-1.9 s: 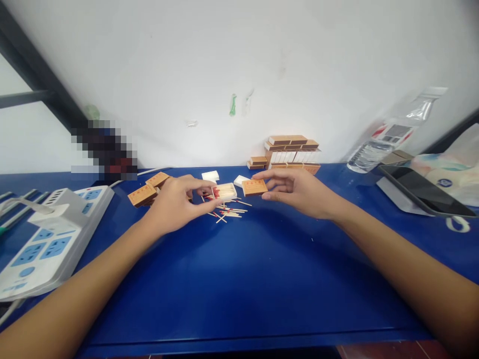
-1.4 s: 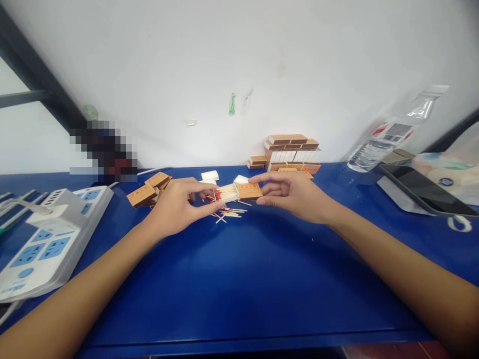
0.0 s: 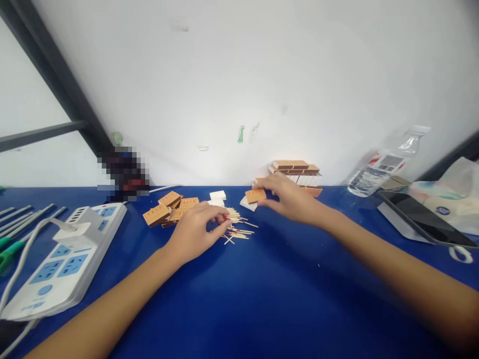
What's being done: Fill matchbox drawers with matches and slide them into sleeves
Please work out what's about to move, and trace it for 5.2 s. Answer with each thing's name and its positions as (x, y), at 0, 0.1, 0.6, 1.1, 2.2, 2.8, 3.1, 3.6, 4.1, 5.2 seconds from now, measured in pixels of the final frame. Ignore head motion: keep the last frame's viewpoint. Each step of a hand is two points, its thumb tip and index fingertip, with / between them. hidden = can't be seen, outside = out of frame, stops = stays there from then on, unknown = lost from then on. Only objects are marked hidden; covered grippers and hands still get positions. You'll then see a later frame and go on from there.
orange matchbox sleeve: (255, 195) (258, 181) (260, 180) stops
white matchbox drawer: (248, 203) (248, 203) (248, 203) (245, 251) (246, 254) (245, 248) stops
few red-tipped matches: hidden hidden hidden hidden (251, 237) (250, 238) (246, 251) (247, 253) (247, 252) (246, 249)
left hand: (230, 222)/(231, 218) (230, 223)/(231, 220) (223, 215)/(224, 215) (234, 224)/(229, 223) (243, 264)/(234, 250) (241, 258)/(232, 247) (243, 260)/(234, 250) (245, 258)/(235, 248) (244, 259)/(234, 248) (243, 256)/(233, 245)
right hand: (260, 202)/(252, 191) (262, 185)/(256, 180) (251, 189)/(254, 189) (248, 258)/(243, 244) (256, 237)/(263, 236) (258, 238)/(264, 243) (250, 248)/(254, 249) (254, 248)/(257, 251) (258, 234)/(261, 227) (251, 231)/(255, 235)

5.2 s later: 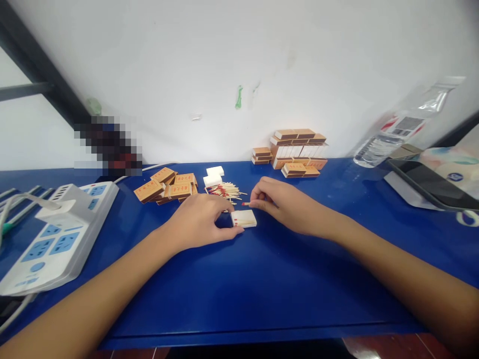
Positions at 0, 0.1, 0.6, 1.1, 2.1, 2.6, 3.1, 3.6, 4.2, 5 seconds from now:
white matchbox drawer: (244, 218) (243, 219) (242, 226) (243, 221) (250, 234) (245, 226) (242, 219) (242, 220) (241, 221) (239, 222)
red-tipped match: (247, 204) (242, 220) hidden hidden hidden hidden hidden hidden hidden hidden
bunch of red-tipped matches: hidden hidden hidden hidden (227, 193) (224, 191) (239, 214) (241, 216) (241, 219) (239, 220)
left hand: (241, 228)/(230, 218) (240, 229)/(229, 221) (239, 236)/(229, 225) (239, 231)/(228, 222) (246, 245)/(237, 234) (243, 237)/(231, 227) (241, 228)/(224, 223) (241, 230)/(225, 222) (241, 230)/(231, 219) (244, 233)/(226, 222)
right hand: (249, 203)/(254, 207) (246, 214)/(250, 217) (244, 205)/(249, 208) (248, 210)/(239, 203) (229, 197)/(228, 191) (233, 192)/(236, 196) (245, 217)/(245, 219) (249, 219)/(245, 218) (251, 216)/(256, 220) (249, 224)/(248, 225)

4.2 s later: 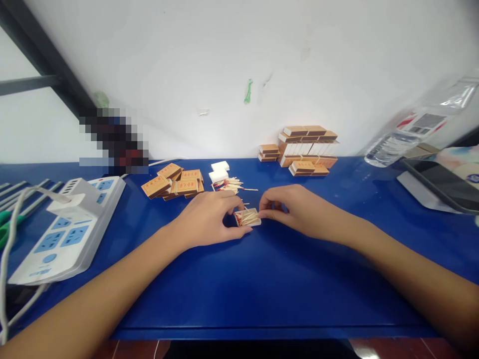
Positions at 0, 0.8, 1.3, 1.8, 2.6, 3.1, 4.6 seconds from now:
left hand: (248, 228)/(238, 216) (251, 230)/(232, 219) (254, 233)/(233, 220) (255, 236)/(232, 219) (253, 234)/(233, 218) (253, 238)/(233, 222) (250, 230)/(229, 219)
right hand: (258, 213)/(263, 218) (257, 221)/(255, 223) (249, 213)/(249, 215) (249, 218)/(248, 220) (247, 215)/(252, 218) (249, 205)/(251, 206) (254, 199)/(258, 201)

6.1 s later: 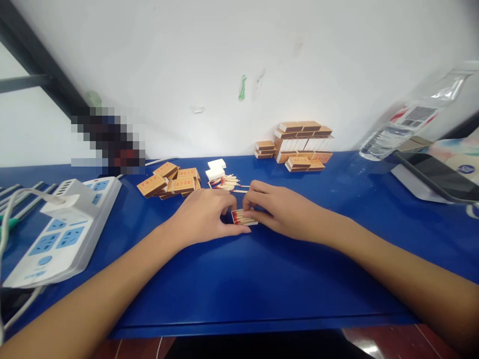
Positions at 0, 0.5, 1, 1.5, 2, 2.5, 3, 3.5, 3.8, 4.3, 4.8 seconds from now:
white matchbox drawer: (244, 217) (244, 219) (244, 217) (245, 208) (242, 194) (243, 195) (237, 204) hidden hidden hidden hidden
orange matchbox sleeve: (298, 162) (298, 162) (298, 163) (298, 164) (266, 188) (262, 190) (248, 202) (247, 181) (247, 170) (246, 156) (246, 156)
white matchbox drawer: (216, 174) (216, 174) (216, 174) (216, 174) (216, 174) (216, 174) (216, 174) (216, 174) (213, 168) (244, 216) (249, 222)
bunch of red-tipped matches: (243, 217) (243, 219) (244, 217) (244, 207) (241, 193) (242, 195) hidden hidden hidden hidden hidden
left hand: (250, 229)/(226, 217) (250, 229)/(226, 219) (244, 226)/(233, 217) (244, 217)/(236, 208) (241, 204)/(235, 191) (243, 206)/(237, 191) (250, 224)/(238, 190) (201, 166)/(201, 162) (205, 166)/(206, 164) (246, 225)/(240, 215) (249, 234)/(239, 222)
right hand: (245, 214)/(247, 215) (242, 215)/(245, 219) (280, 170)/(284, 173) (294, 171)/(301, 163) (266, 202)/(261, 187) (261, 204)/(257, 189) (247, 220)/(239, 201) (227, 164)/(223, 160) (220, 170)/(219, 170) (247, 206)/(247, 206) (242, 189)/(246, 192)

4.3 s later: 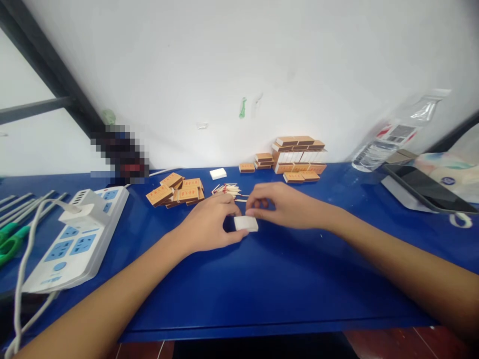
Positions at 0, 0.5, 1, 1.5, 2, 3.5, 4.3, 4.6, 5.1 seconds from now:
white matchbox drawer: (246, 224) (251, 230) (243, 217) (246, 222) (247, 223) (246, 222) (218, 185) (224, 194) (226, 199)
red-tipped match: hidden (242, 201) (255, 206) (258, 212) (256, 213) (243, 223) hidden hidden hidden
red-tipped match: (223, 212) (223, 212) (223, 212) (223, 212) (223, 212) (223, 212) (223, 212) (223, 212) (241, 214)
left hand: (248, 233)/(242, 223) (251, 241)/(242, 229) (243, 228)/(231, 219) (245, 233)/(238, 223) (246, 233)/(238, 222) (244, 234)/(235, 221) (216, 192)/(206, 184) (219, 200)/(210, 195) (222, 203)/(215, 196)
right hand: (249, 214)/(249, 214) (244, 198)/(247, 201) (256, 198)/(259, 201) (268, 213)/(275, 215) (258, 207)/(261, 209) (251, 204)/(255, 207) (221, 212)/(227, 210) (234, 207)/(244, 218) (241, 212)/(244, 212)

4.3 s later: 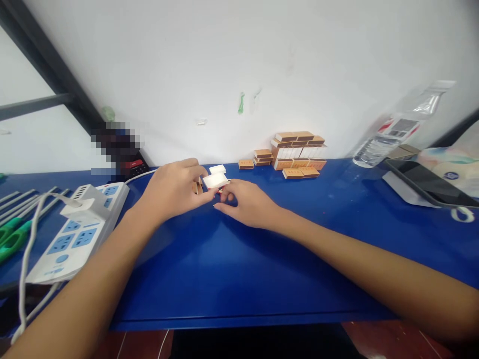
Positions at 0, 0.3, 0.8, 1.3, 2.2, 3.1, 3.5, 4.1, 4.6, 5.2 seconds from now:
white matchbox drawer: (216, 181) (222, 189) (223, 195) (233, 204) (257, 237) (251, 227) (242, 215) stops
red-tipped match: hidden (229, 208) (236, 209) (240, 190) hidden hidden hidden hidden hidden hidden
small bunch of red-tipped matches: hidden hidden hidden hidden (227, 193) (235, 196) (248, 190) (241, 209) (244, 211) (244, 211)
left hand: (214, 188)/(205, 180) (217, 196)/(208, 190) (220, 198)/(213, 192) (230, 212)/(223, 204) (254, 247)/(250, 235) (248, 236)/(239, 227) (241, 223)/(235, 214) (238, 220)/(228, 214) (240, 222)/(233, 214) (241, 219)/(235, 210)
right hand: (219, 208)/(225, 206) (232, 203)/(242, 213) (240, 207)/(243, 208) (249, 187)/(252, 190) (230, 199)/(231, 199) (239, 195)/(243, 194) (253, 189)/(256, 189) (255, 204)/(249, 210) (248, 203)/(251, 208) (261, 187)/(262, 190)

